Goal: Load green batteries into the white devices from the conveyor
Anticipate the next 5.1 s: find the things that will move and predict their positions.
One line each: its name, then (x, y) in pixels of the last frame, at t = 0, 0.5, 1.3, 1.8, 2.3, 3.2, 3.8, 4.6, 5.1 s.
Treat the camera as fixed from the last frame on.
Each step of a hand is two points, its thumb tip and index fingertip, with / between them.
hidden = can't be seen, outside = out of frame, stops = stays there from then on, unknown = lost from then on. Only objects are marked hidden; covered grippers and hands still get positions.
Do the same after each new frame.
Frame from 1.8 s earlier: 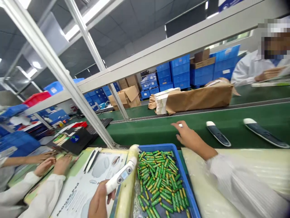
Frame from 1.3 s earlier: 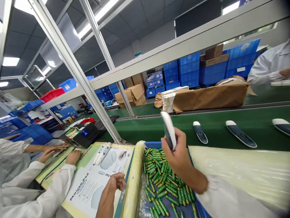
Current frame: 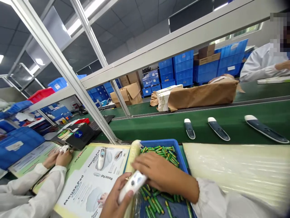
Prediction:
white and navy thermometer: (132, 185) (143, 147) (184, 130) outside stops
white and navy thermometer: (101, 158) (101, 158) (107, 161) (136, 203) (148, 140) (182, 133) (215, 126) stops
white and navy thermometer: hidden hidden hidden hidden (100, 155) (111, 166) (154, 132) (181, 129) (185, 131)
white and navy thermometer: hidden hidden hidden hidden (106, 153) (106, 153) (106, 153) (116, 151) (119, 184)
left hand: (127, 188)/(124, 174) (122, 183)/(115, 171) (103, 165)/(103, 163) unknown
right hand: (146, 177)/(137, 164) (153, 150)/(146, 143) (183, 130)/(182, 126) (154, 190)/(144, 183) (156, 146)/(153, 137) (175, 129)/(172, 124) (157, 145)/(154, 140) (178, 126)/(184, 127) (183, 127)/(182, 123)

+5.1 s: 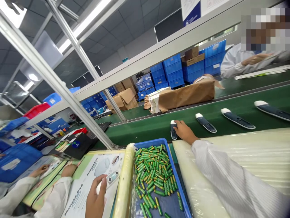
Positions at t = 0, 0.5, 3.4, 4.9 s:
white and navy thermometer: (109, 180) (123, 167) hidden (234, 118)
white and navy thermometer: hidden hidden (94, 164) (158, 124)
left hand: (105, 178)/(105, 179) (142, 195)/(136, 173) (114, 148)/(113, 146) unknown
right hand: (173, 126)/(172, 122) (122, 180)/(125, 168) unknown

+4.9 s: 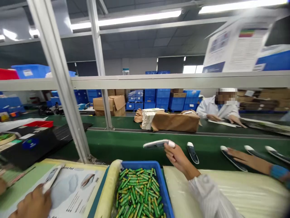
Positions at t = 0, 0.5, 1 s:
white and navy thermometer: (159, 144) (178, 151) (180, 156)
right hand: (165, 142)/(165, 143) (175, 146)/(175, 142) (143, 199)/(128, 185)

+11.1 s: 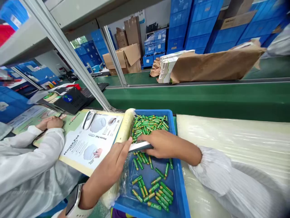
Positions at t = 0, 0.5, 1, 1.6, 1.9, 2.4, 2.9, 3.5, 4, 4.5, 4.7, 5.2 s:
white and navy thermometer: (140, 146) (139, 111) (194, 100) (245, 100) stops
white and navy thermometer: (90, 120) (90, 120) (93, 117) (103, 123) (135, 149) (137, 110) (200, 95) (143, 125) (161, 90) (196, 99) (197, 99) (250, 94)
white and navy thermometer: (86, 119) (86, 119) (86, 119) (86, 119) (86, 119) (86, 119) (102, 123) (106, 124) (106, 124) (103, 126) (102, 127) (137, 138)
left hand: (121, 154)/(131, 138) (113, 140)/(109, 129) (95, 120)/(90, 117) (109, 134)/(107, 131) (126, 151)/(127, 139) (126, 145)/(118, 133) (105, 126)/(97, 126) (107, 129)/(104, 127) (108, 129)/(105, 127) unknown
right hand: (145, 147)/(138, 137) (153, 115)/(148, 108) (190, 95)/(195, 94) (173, 97)/(164, 94) (141, 147)/(135, 137) (146, 118)/(145, 109) (195, 84)/(202, 89) (156, 128)/(148, 122) (163, 102)/(168, 96) (191, 102)/(192, 96) (194, 99)/(192, 94) (147, 135)/(139, 131)

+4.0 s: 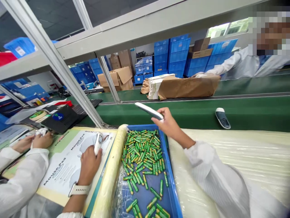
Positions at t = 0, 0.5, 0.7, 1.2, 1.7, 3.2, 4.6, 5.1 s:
white and navy thermometer: (149, 111) (180, 115) (181, 115) (201, 117) stops
white and navy thermometer: (98, 144) (96, 146) (94, 147) (129, 157) (142, 119) (220, 116) stops
white and navy thermometer: hidden hidden hidden hidden hidden (123, 172) (170, 118) (182, 118)
white and navy thermometer: hidden hidden hidden hidden hidden (71, 139) (128, 160) (122, 163)
right hand: (152, 119)/(156, 113) (177, 117)/(178, 112) (179, 115)/(177, 111) (140, 152)/(132, 149) (147, 126)/(148, 117) (133, 182)/(124, 172) (172, 119)/(172, 113) (138, 164)/(131, 145)

